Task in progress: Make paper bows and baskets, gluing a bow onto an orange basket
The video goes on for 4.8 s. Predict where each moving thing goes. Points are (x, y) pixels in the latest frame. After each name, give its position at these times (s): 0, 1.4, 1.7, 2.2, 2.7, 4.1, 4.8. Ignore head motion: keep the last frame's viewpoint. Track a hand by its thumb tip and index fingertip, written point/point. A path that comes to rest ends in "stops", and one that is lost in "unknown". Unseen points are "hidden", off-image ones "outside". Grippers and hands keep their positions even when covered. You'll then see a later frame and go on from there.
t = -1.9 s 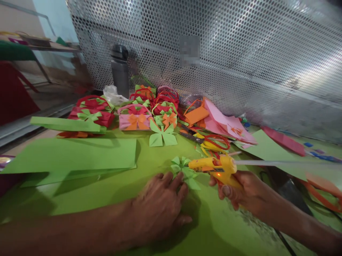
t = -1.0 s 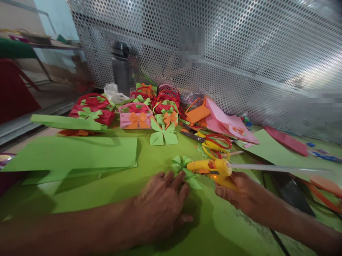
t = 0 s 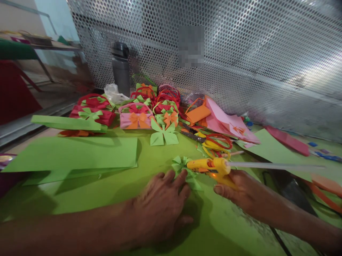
yellow hot glue gun: (218, 169) (217, 167) (220, 171) (219, 169) (220, 170) hidden (249, 186)

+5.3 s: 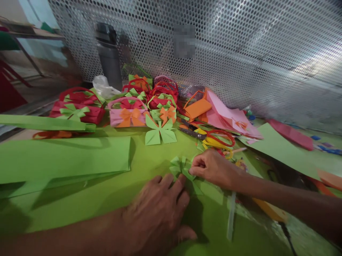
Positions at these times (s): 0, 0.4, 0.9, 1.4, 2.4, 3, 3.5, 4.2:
left hand: (197, 239)/(183, 202) (200, 237)/(181, 204) (200, 239)/(186, 198) (199, 238)/(192, 188) (196, 235)/(192, 187) (197, 235)/(192, 186) (197, 237)/(193, 186) (198, 236)/(192, 189)
right hand: (193, 171)/(201, 177) (192, 170)/(202, 176) (191, 169)/(200, 175) (192, 171)/(198, 177) (188, 160)/(185, 162) (188, 162)/(195, 164) (190, 165)/(192, 166) (190, 165)/(192, 167)

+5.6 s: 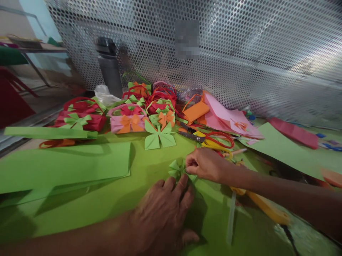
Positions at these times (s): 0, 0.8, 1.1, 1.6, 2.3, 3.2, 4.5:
left hand: (198, 241)/(193, 189) (204, 247)/(192, 188) (200, 241)/(193, 188) (200, 242)/(194, 189) (200, 240)/(193, 190) (200, 241)/(193, 195) (200, 234)/(190, 200)
right hand: (190, 169)/(191, 174) (190, 166)/(185, 156) (188, 167)/(183, 161) (186, 167)/(183, 169) (185, 168)/(186, 174) stops

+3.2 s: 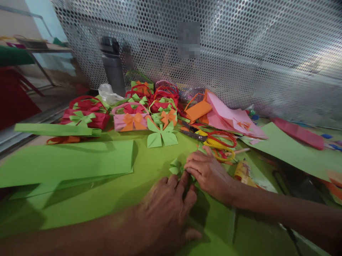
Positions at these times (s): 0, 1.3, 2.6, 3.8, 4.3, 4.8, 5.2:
left hand: (202, 238)/(194, 193) (201, 231)/(192, 198) (196, 229)/(192, 193) (202, 227)/(191, 203) (203, 228)/(190, 203) (202, 227)/(190, 203) (202, 227)/(191, 200)

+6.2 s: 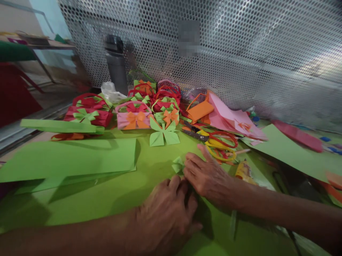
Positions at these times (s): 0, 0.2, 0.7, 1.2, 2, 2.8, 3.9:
green paper bow: (180, 167) (180, 167) (186, 170) (187, 171) (175, 153) (178, 168) (179, 176)
left hand: (202, 224)/(191, 203) (201, 222)/(189, 200) (200, 221)/(189, 197) (200, 220)/(191, 198) (187, 164)/(179, 153) (185, 166)/(180, 170) unknown
right hand: (190, 175)/(189, 175) (191, 174)/(190, 176) (190, 158)/(189, 164) (197, 158)/(194, 156) (204, 149)/(197, 142) (193, 170)/(188, 169) (192, 173)/(188, 173)

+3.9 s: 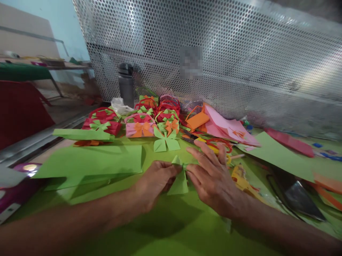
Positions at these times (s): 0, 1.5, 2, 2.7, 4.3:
green paper bow: (181, 175) (186, 177) (187, 179) (185, 166) (182, 173)
right hand: (192, 172)/(188, 173) (196, 164)/(195, 172) (199, 161)/(198, 167) (196, 152)/(195, 147) (192, 172)/(195, 173)

